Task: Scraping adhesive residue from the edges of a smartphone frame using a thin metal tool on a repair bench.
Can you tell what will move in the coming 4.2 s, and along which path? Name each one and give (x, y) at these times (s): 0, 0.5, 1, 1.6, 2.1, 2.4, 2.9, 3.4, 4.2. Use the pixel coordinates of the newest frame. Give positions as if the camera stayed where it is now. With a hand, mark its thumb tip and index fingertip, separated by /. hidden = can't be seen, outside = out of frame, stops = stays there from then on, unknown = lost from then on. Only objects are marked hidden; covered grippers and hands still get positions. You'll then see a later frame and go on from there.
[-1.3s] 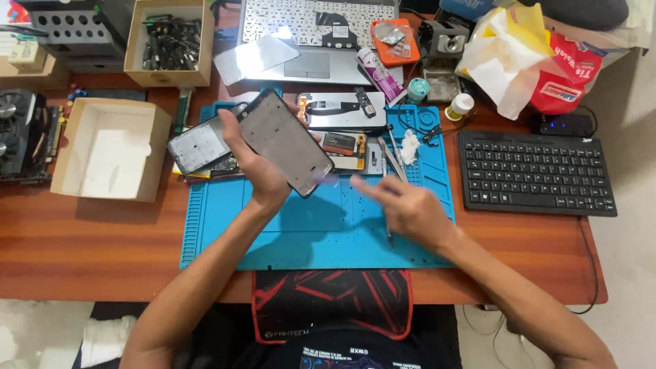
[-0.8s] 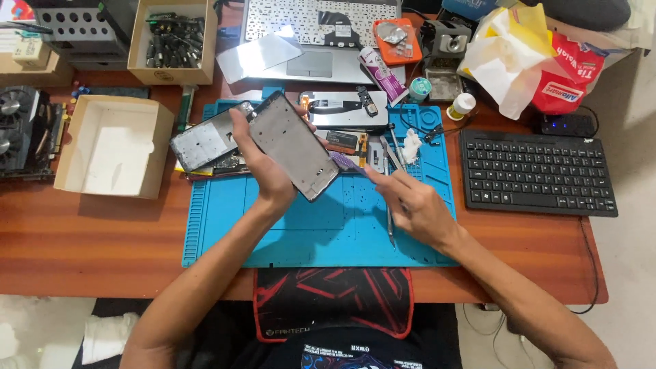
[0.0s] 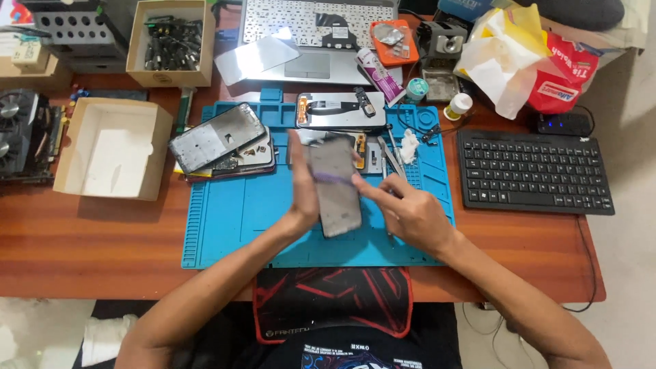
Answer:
gray smartphone frame with black edges: (335, 187) (342, 193) (330, 176) (293, 152) (293, 152) (289, 150) (312, 162) (321, 145) (344, 142)
purple toothbrush: (351, 181) (378, 160) (376, 175) (366, 197) (363, 189) (366, 180) (418, 136) (422, 150) (422, 151)
left hand: (280, 140)/(352, 157) (295, 141)/(367, 169) (284, 131)/(357, 153) (226, 123)/(306, 114) (227, 137)/(306, 122) (224, 144)/(298, 121) (262, 123)/(338, 130) (322, 131)/(322, 119) (340, 142)/(331, 130)
right hand: (380, 196)/(355, 185) (398, 177)/(375, 163) (395, 188)/(372, 176) (393, 203)/(367, 197) (387, 200)/(364, 192) (391, 193)/(367, 182) (428, 157)/(420, 133) (419, 163)/(418, 156) (387, 203)/(385, 198)

